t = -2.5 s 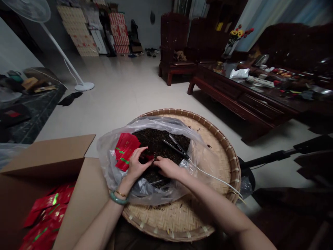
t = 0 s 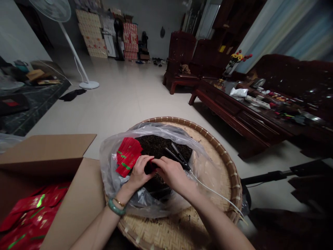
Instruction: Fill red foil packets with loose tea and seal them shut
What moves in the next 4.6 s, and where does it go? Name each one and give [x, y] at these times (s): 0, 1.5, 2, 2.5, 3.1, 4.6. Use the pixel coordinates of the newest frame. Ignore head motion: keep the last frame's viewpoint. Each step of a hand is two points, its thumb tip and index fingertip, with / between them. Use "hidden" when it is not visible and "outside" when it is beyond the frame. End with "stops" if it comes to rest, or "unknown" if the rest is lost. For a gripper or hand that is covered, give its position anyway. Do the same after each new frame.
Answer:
red foil packet: [151, 166] [156, 171] [154, 174] [150, 169] [150, 169] [153, 171]
black corded heat sealer: [178, 157] [178, 157] [178, 157] [181, 156] [178, 154] [168, 163]
left hand: [154, 169]/[154, 158] [158, 172]/[159, 171] [157, 169]/[158, 170] [157, 173]/[156, 167] [157, 171]/[155, 166] [159, 177]/[158, 171]
right hand: [158, 169]/[152, 163] [157, 160]/[165, 166] [154, 162]/[158, 166] [165, 155]/[166, 150] [172, 157]/[173, 149] [165, 165]/[162, 160]

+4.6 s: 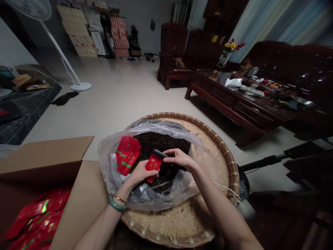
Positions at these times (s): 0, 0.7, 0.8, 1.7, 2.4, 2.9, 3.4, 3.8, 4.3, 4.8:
red foil packet: [153, 167] [152, 167] [152, 167] [155, 169] [164, 155] [15, 225] hidden hidden hidden hidden
red foil packet: hidden hidden hidden hidden hidden [127, 152] [136, 153] [149, 155] stops
black corded heat sealer: [165, 157] [162, 157] [162, 157] [178, 152] stops
left hand: [159, 172]/[157, 167] [159, 172]/[157, 166] [159, 172]/[157, 166] [159, 177]/[157, 171] [159, 180]/[159, 166] [158, 179]/[160, 167] [158, 172]/[158, 161] [147, 162]/[152, 155] [150, 158]/[152, 154] [150, 159]/[152, 154]
right hand: [163, 160]/[160, 155] [160, 161]/[158, 156] [161, 161]/[158, 157] [155, 155]/[156, 158] [163, 147]/[166, 151] [130, 157]/[133, 147] [144, 146]/[143, 142] [159, 151]/[156, 146] [158, 153]/[158, 141] [158, 152]/[157, 145]

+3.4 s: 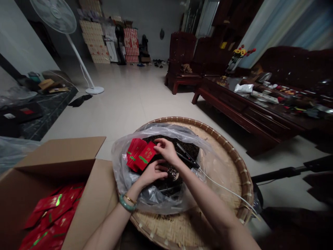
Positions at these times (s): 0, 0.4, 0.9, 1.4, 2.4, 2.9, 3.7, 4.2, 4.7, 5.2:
red foil packet: [147, 155] [159, 157] [159, 157] [159, 158] [163, 161] [163, 161] [151, 155] [151, 156] [151, 155] [153, 157]
left hand: [167, 175]/[167, 164] [157, 164]/[161, 158] [160, 161]/[161, 157] [160, 162]/[162, 157] [157, 158]/[162, 156] [162, 167]/[164, 154] [153, 158]/[149, 150] [154, 158]/[149, 150] [154, 159]/[150, 151] [156, 160]/[152, 151]
right hand: [154, 148]/[153, 144] [169, 154]/[166, 149] [168, 156]/[168, 144] [167, 155]/[167, 148] [169, 158]/[163, 161] [168, 156]/[161, 162] [157, 181]/[157, 161] [159, 176]/[155, 167] [165, 162]/[166, 157] [173, 152]/[171, 152]

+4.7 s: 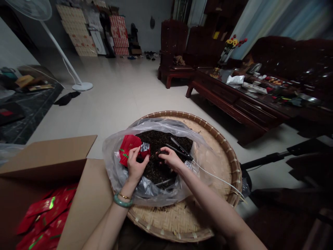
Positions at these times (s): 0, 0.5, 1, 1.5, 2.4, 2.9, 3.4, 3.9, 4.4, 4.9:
red foil packet: [144, 151] [147, 153] [148, 153] [154, 156] [152, 157] [151, 158] [151, 160] [156, 155] [153, 157] [152, 163]
left hand: [147, 154]/[143, 147] [149, 156]/[145, 147] [150, 156]/[146, 147] [154, 160]/[154, 150] [154, 160]/[153, 150] [155, 162]/[154, 152] [156, 162]/[153, 157] [158, 164]/[155, 156] [158, 164]/[156, 157] [154, 161]/[154, 162]
right hand: [159, 157]/[160, 152] [167, 146]/[164, 147] [168, 146]/[165, 146] [174, 139]/[167, 139] [166, 143]/[160, 139] [155, 162]/[153, 151] [160, 158]/[157, 156] [166, 149]/[164, 147] [163, 156]/[161, 150] [158, 168]/[157, 165]

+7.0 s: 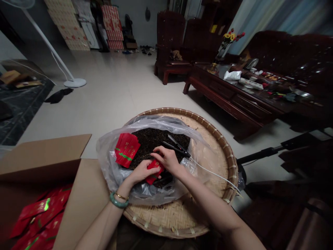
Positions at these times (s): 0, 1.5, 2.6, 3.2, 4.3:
red foil packet: [154, 171] [151, 164] [152, 165] [151, 165] [155, 163]
black corded heat sealer: [178, 147] [161, 153] [162, 152] [162, 152] [180, 152]
left hand: [161, 171]/[159, 168] [159, 166]/[156, 161] [157, 163]/[156, 159] [157, 163]/[157, 160] [158, 166]/[158, 164]
right hand: [153, 152]/[154, 150] [160, 155]/[157, 152] [159, 155]/[157, 152] [158, 156]/[156, 152] [157, 149]/[160, 157]

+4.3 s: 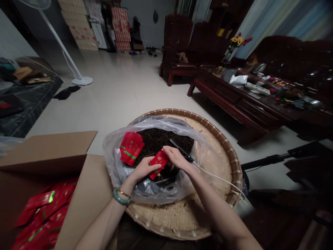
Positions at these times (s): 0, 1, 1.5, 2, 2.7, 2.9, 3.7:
red foil packet: [159, 163] [45, 216] [45, 216] [45, 216] [45, 216] [45, 216] hidden
red foil packet: [132, 147] [132, 147] [144, 142] [150, 149] [153, 148] [153, 148] [160, 152]
left hand: [162, 166]/[161, 164] [161, 172]/[163, 163] [159, 161]/[157, 151] [153, 153]/[153, 154] [148, 150]/[143, 151] [149, 150]/[144, 150] [156, 153]/[151, 145]
right hand: [161, 149]/[164, 157] [137, 151]/[139, 144] [155, 144]/[157, 142] [163, 148]/[163, 147] [163, 146]/[163, 137] [162, 148]/[162, 136] [166, 143]/[162, 143]

